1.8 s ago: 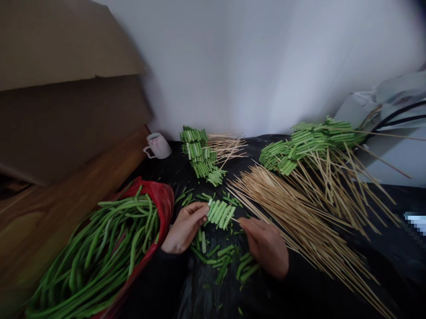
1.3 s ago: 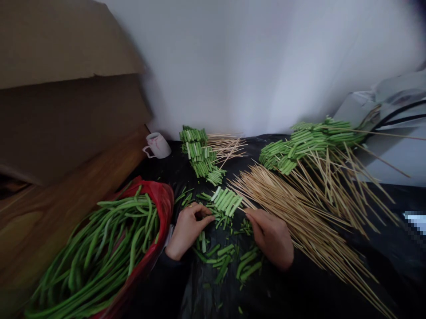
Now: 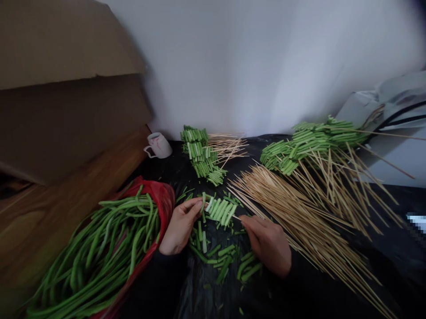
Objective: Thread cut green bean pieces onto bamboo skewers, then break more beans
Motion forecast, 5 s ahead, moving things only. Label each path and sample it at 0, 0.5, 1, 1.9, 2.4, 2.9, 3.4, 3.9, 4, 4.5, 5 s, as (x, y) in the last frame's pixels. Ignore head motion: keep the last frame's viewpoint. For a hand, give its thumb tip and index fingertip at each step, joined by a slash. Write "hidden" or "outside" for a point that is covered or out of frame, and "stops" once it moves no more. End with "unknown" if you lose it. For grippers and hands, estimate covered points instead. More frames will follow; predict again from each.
bamboo skewer pair full of bean pieces: (226, 212) (226, 213) (226, 212) (226, 215) (226, 214) (224, 214) (215, 202) (211, 167) (210, 160) (200, 142) (203, 150)
cut green bean piece: (210, 205) (210, 206) (210, 204) (210, 207) (211, 207) (209, 205) (201, 199) hidden hidden hidden hidden
left hand: (205, 202)/(206, 199) (207, 204)/(207, 200) (206, 203)/(205, 202) (207, 206)/(207, 205) (209, 207)/(208, 207) (212, 208)/(210, 208) (203, 202)/(202, 203) (207, 202)/(209, 200) stops
right hand: (249, 225)/(238, 220) (248, 227)/(238, 225) (249, 225)/(238, 222) (248, 227)/(237, 225) (248, 226)/(239, 225) (247, 226)/(237, 221) (253, 208)/(248, 213) (246, 171)/(245, 175) (244, 164)/(242, 167) (221, 139)/(222, 141) (219, 148)/(220, 145)

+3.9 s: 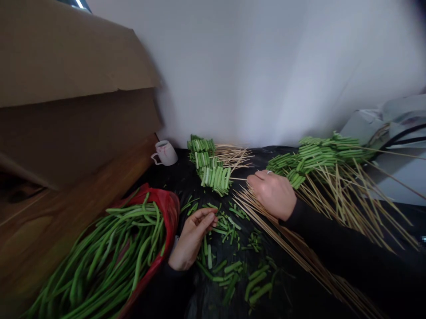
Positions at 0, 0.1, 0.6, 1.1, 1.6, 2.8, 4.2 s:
bamboo skewer pair full of bean pieces: (220, 178) (219, 171) (208, 152) (210, 159) stops
bamboo skewer pair: hidden hidden hidden hidden hidden (257, 216) (237, 219)
cut green bean piece: hidden hidden hidden hidden hidden (210, 220) (211, 209)
left hand: (215, 214)/(217, 211) (216, 215)/(218, 212) (213, 213)/(214, 211) (215, 213)/(215, 211) (216, 214)/(217, 212) (213, 224)/(207, 228) (211, 212)/(212, 208)
right hand: (255, 183)/(253, 187) (252, 176)/(250, 179) (229, 149)/(229, 152) (226, 158)/(227, 155) (257, 192)/(261, 198) (269, 226)/(268, 229) (267, 239)/(251, 224)

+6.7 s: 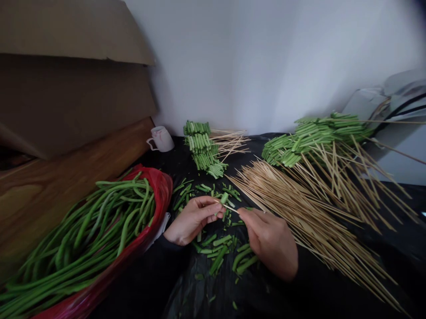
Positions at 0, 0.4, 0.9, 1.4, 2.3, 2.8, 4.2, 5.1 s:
bamboo skewer pair: (233, 210) (236, 202) (238, 200) (235, 202) (232, 204) stops
cut green bean piece: (224, 200) (238, 202) (240, 200) (238, 203) (236, 206) (236, 206) (235, 207) (229, 205)
left hand: (225, 208)/(224, 208) (218, 197)/(220, 200) (211, 202)/(213, 201) (214, 201)/(212, 195) (217, 199)/(217, 194) (215, 198)/(216, 195) (219, 200)/(217, 196) (214, 198)/(212, 198)
right hand: (248, 218)/(236, 213) (252, 212)/(241, 203) (253, 211)/(243, 201) (251, 213)/(241, 204) (250, 216)/(238, 206) (249, 216)/(238, 206) (249, 216)/(237, 208) (251, 217)/(238, 215)

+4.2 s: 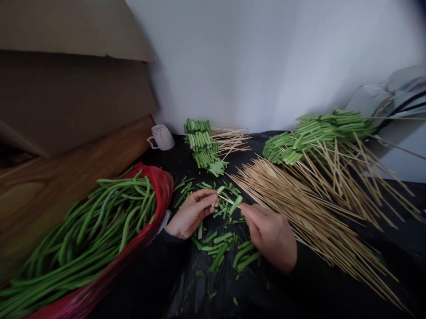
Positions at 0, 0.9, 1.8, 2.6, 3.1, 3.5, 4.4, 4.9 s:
bamboo skewer pair: (232, 203) (231, 204) (231, 199) (237, 193) (238, 193) (234, 196) (230, 201) (231, 201)
cut green bean piece: (236, 205) (230, 203) (231, 199) (237, 192) (238, 192) (234, 196) (230, 201) (230, 201)
cut green bean piece: (218, 194) (214, 195) (227, 196) (233, 189) (234, 189) (230, 194) (226, 199) (227, 199)
handful of cut green bean pieces: (232, 253) (232, 253) (232, 253) (237, 247) (207, 225) (204, 232) stops
left hand: (219, 197)/(218, 194) (214, 196)/(212, 195) (213, 196)/(212, 195) (257, 278)/(252, 239) (212, 208)/(218, 204) (213, 195)/(212, 187) stops
right hand: (249, 213)/(237, 205) (251, 214)/(239, 212) (249, 209)/(241, 206) (255, 202)/(247, 200) (254, 203)/(246, 200) (251, 207)/(244, 204) (250, 212)/(239, 207) (249, 211)/(240, 207)

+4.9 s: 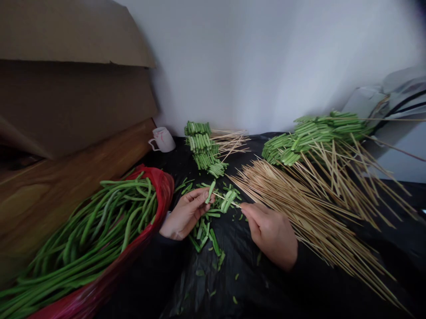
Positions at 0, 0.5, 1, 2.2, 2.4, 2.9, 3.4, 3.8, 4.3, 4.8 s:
cut green bean piece: (226, 199) (226, 200) (225, 202) (219, 201) (223, 195) (226, 190) (225, 193) (223, 196) (221, 200) (221, 199)
cut green bean piece: (210, 191) (210, 192) (212, 195) (216, 199) (220, 192) (223, 189) (222, 190) (220, 193) (218, 197) (218, 198)
left hand: (211, 194)/(213, 191) (210, 193)/(212, 190) (213, 196)/(215, 195) (219, 201)/(216, 201) (216, 197)/(216, 197) (215, 215)/(217, 214) (206, 196)/(209, 193) (205, 192)/(203, 184) (206, 193)/(204, 187) (205, 193)/(205, 188)

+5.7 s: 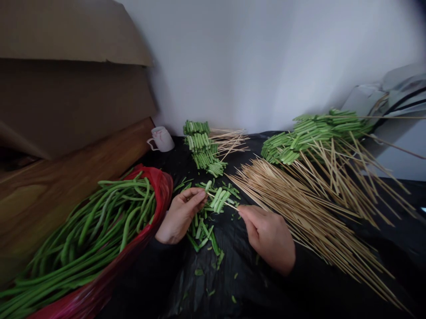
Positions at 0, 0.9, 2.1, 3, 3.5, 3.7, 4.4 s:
bamboo skewer pair: (224, 202) (225, 205) (228, 193) (224, 201) stops
cut green bean piece: (223, 201) (221, 204) (228, 192) (223, 200) stops
cut green bean piece: (219, 199) (218, 201) (224, 190) (220, 198) stops
cut green bean piece: (216, 198) (215, 198) (221, 188) (217, 196) stops
cut green bean piece: (207, 189) (213, 195) (218, 185) (213, 194) stops
left hand: (207, 193)/(205, 192) (214, 200)/(212, 200) (209, 196)/(209, 193) (204, 193)/(204, 192) (204, 192)/(205, 190) (203, 192)/(202, 188) (208, 196)/(207, 189)
right hand: (247, 215)/(236, 213) (245, 216)/(233, 215) (250, 207)/(240, 206) (246, 212)/(236, 210) stops

